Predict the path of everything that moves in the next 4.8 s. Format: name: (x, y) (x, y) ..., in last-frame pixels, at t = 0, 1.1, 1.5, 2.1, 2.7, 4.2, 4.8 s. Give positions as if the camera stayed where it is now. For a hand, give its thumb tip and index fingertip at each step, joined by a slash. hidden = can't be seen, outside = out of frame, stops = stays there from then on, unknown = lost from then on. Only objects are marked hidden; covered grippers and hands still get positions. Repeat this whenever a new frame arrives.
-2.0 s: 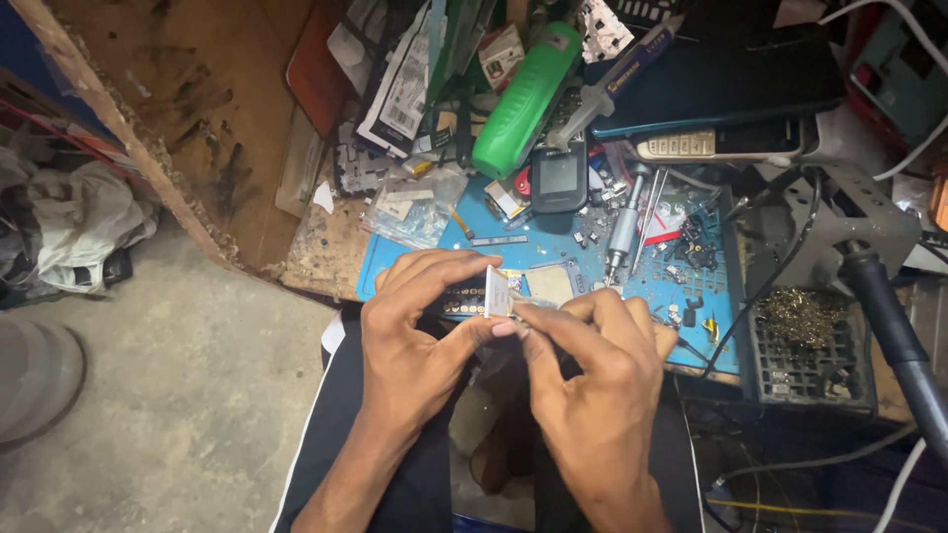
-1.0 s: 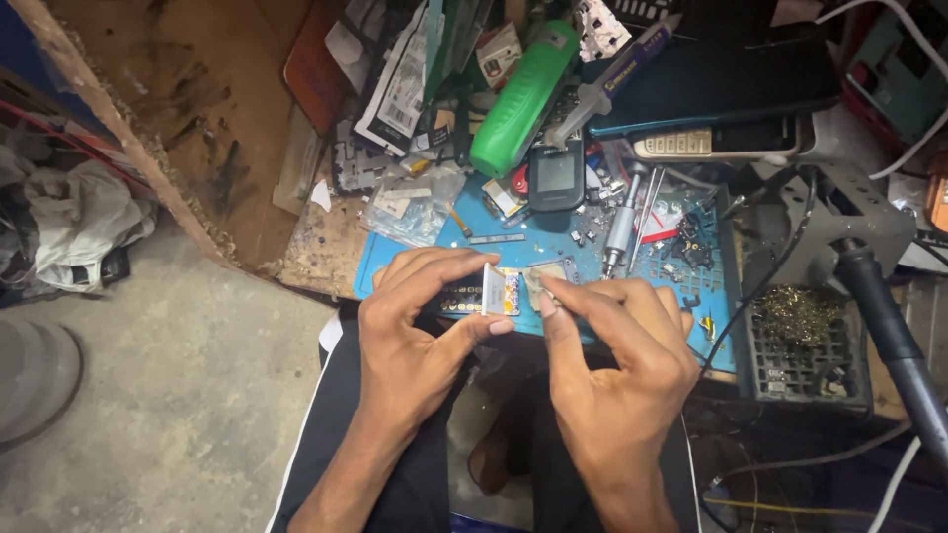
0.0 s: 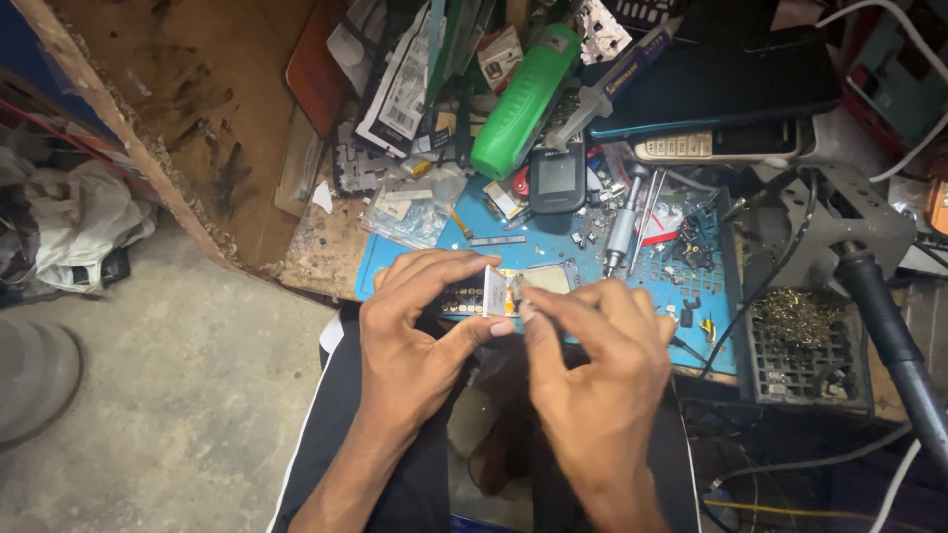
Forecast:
small folded grey-beige scrap of cloth: (520, 290) (513, 300) (516, 306) (516, 328) (565, 289) (513, 299) (514, 316)
right hand: (527, 316)/(528, 287) (520, 324)/(522, 293) (519, 332)/(521, 300) (520, 344)/(518, 315) (565, 313)/(573, 277) (516, 323)/(517, 295) (517, 334)/(516, 303)

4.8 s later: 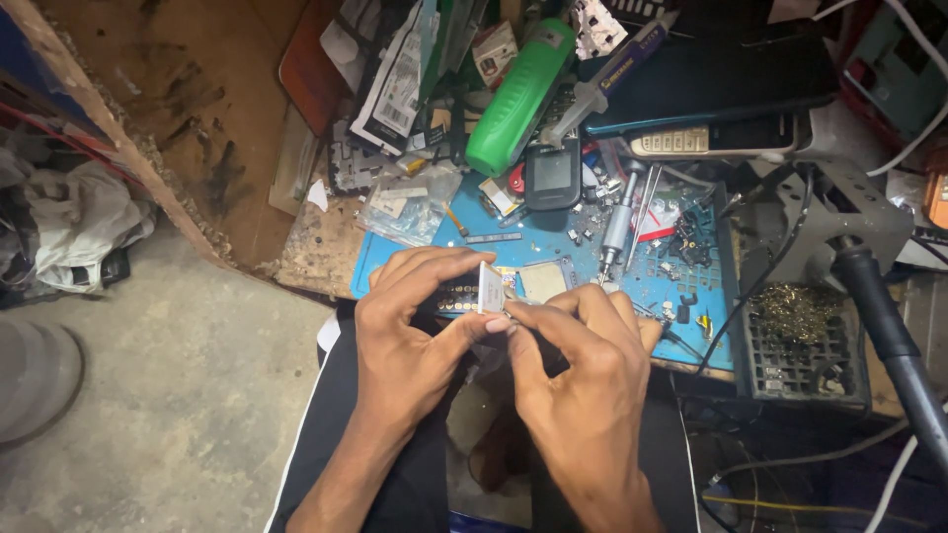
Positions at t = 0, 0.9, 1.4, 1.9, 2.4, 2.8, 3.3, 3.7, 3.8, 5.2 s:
small folded grey-beige scrap of cloth: (510, 315) (583, 290) (515, 310) (526, 297) (507, 300) (508, 297) (587, 287) (604, 290) (603, 289) (515, 310)
right hand: (513, 333)/(512, 302) (582, 312)/(588, 280) (527, 335)/(522, 304) (531, 321)/(533, 294) (511, 317)/(512, 292) (512, 313)/(512, 288) (583, 306)/(591, 269) (604, 307)/(614, 278) (604, 309)/(613, 280) (524, 340)/(520, 309)

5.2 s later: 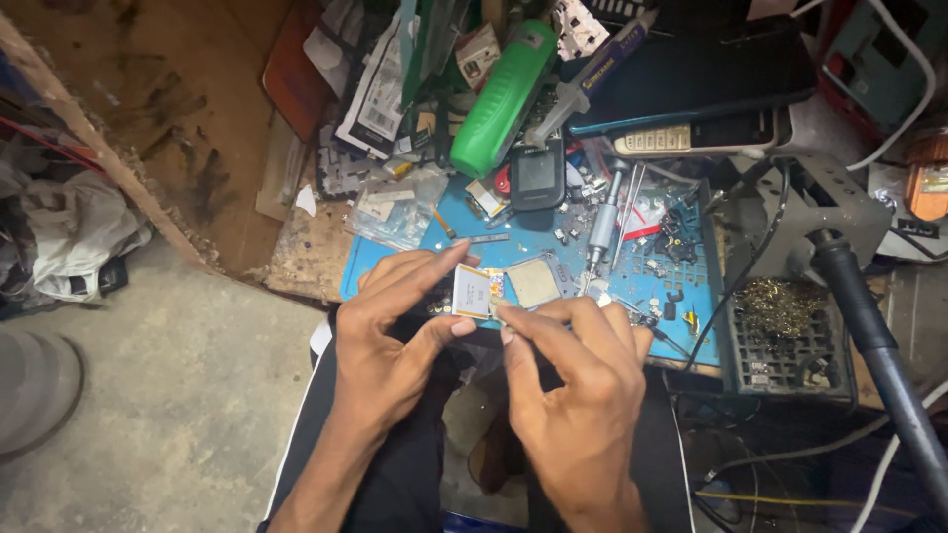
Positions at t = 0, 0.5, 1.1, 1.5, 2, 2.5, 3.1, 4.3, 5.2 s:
small folded grey-beige scrap of cloth: (498, 309) (496, 306) (496, 306) (496, 303) (495, 302) (502, 302) (515, 294) (491, 288) (493, 296)
right hand: (508, 339)/(502, 308) (500, 338)/(498, 309) (500, 338)/(497, 314) (493, 336)/(495, 315) (495, 335)/(494, 314) (509, 326)/(509, 300) (519, 312)/(520, 285) (498, 312)/(496, 283) (499, 320)/(497, 292)

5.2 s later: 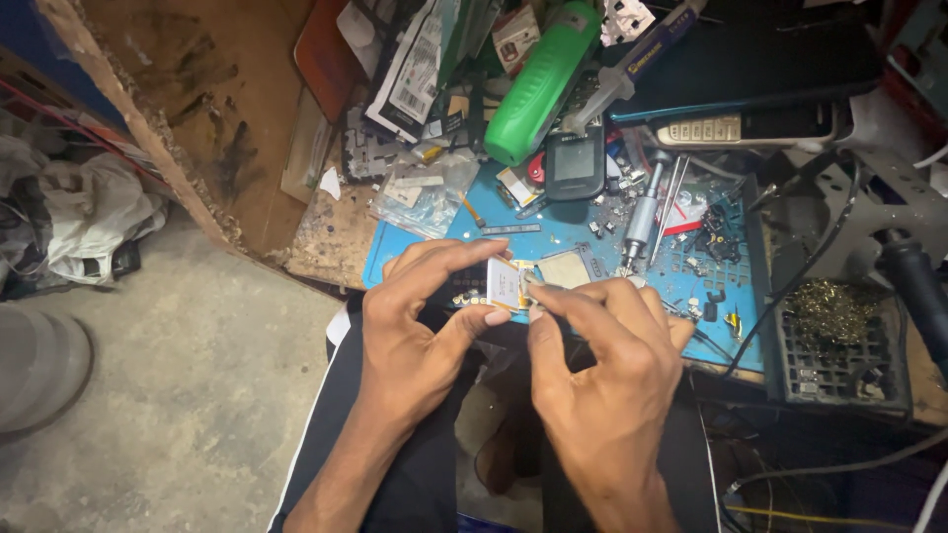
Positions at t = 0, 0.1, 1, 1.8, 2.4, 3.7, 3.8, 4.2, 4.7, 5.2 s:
small folded grey-beige scrap of cloth: (530, 293) (528, 295) (540, 294) (523, 287) (527, 299) (583, 288) (585, 285) (546, 282) (517, 307) (519, 304)
right hand: (535, 319)/(535, 288) (530, 324)/(529, 294) (545, 327)/(547, 296) (524, 309)/(525, 284) (527, 322)/(529, 293) (598, 305)/(597, 281) (598, 303)/(603, 278) (561, 310)/(559, 274) (529, 327)/(520, 302) (534, 323)/(530, 295)

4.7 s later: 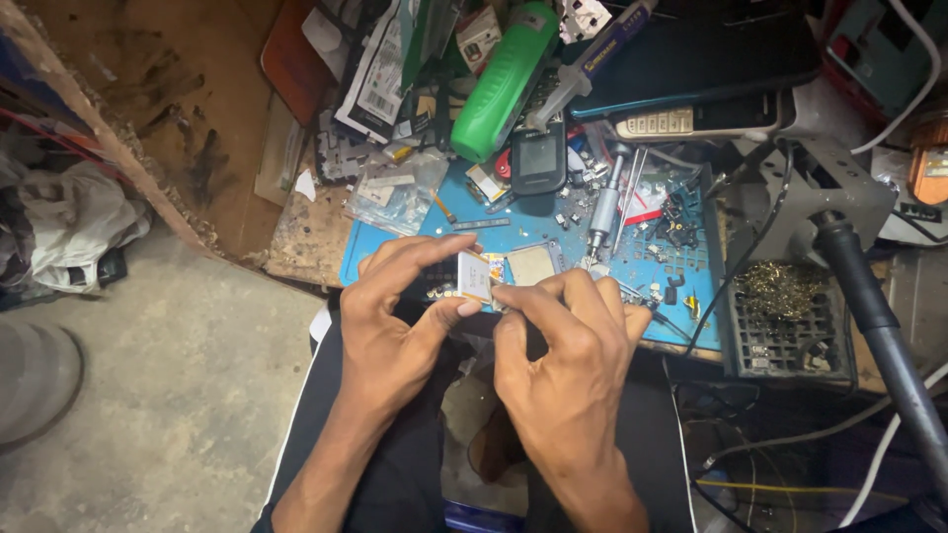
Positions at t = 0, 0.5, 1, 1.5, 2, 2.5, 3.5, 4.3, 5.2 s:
small folded grey-beige scrap of cloth: (496, 296) (498, 293) (498, 279) (497, 285) (496, 295) (497, 298) (499, 284) (571, 260) (573, 194)
right hand: (508, 315)/(499, 292) (513, 311)/(507, 285) (509, 300)/(504, 274) (506, 305)/(500, 279) (504, 315)/(499, 292) (509, 317)/(500, 293) (510, 301)/(501, 282) (585, 283)/(587, 246) (614, 252)/(625, 191)

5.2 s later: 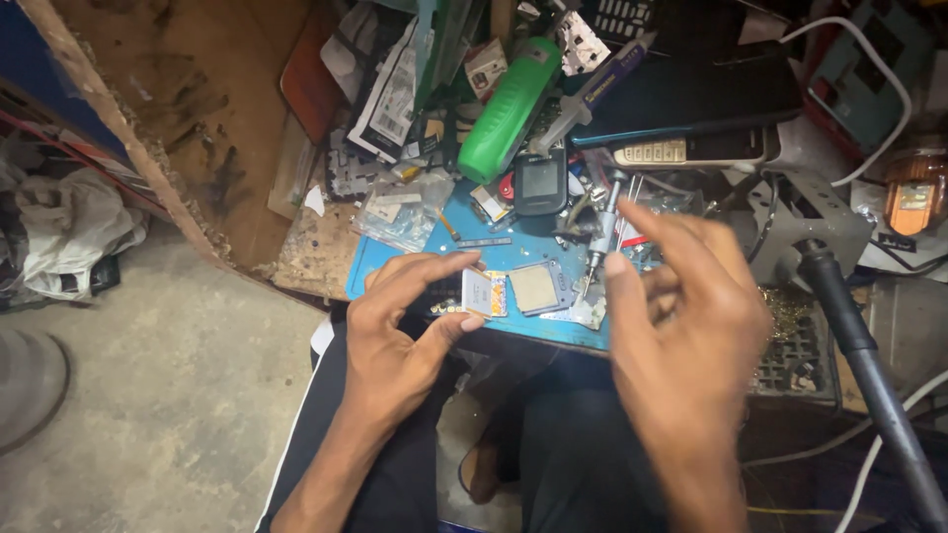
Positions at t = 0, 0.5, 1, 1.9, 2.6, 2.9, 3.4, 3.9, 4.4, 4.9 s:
soldering iron with dark handle: (850, 330) (850, 330) (856, 354) (831, 419) (787, 427) (763, 404) (670, 376) (655, 394) (645, 398) (646, 400)
right hand: (613, 270)/(624, 213) (788, 446)/(802, 380) (855, 378)/(877, 315) (868, 487)/(855, 440) (788, 456)/(789, 402) (729, 389)/(755, 367) (620, 356)/(631, 330) (597, 355)/(609, 355) (585, 353)/(600, 354) (584, 355)/(599, 359)

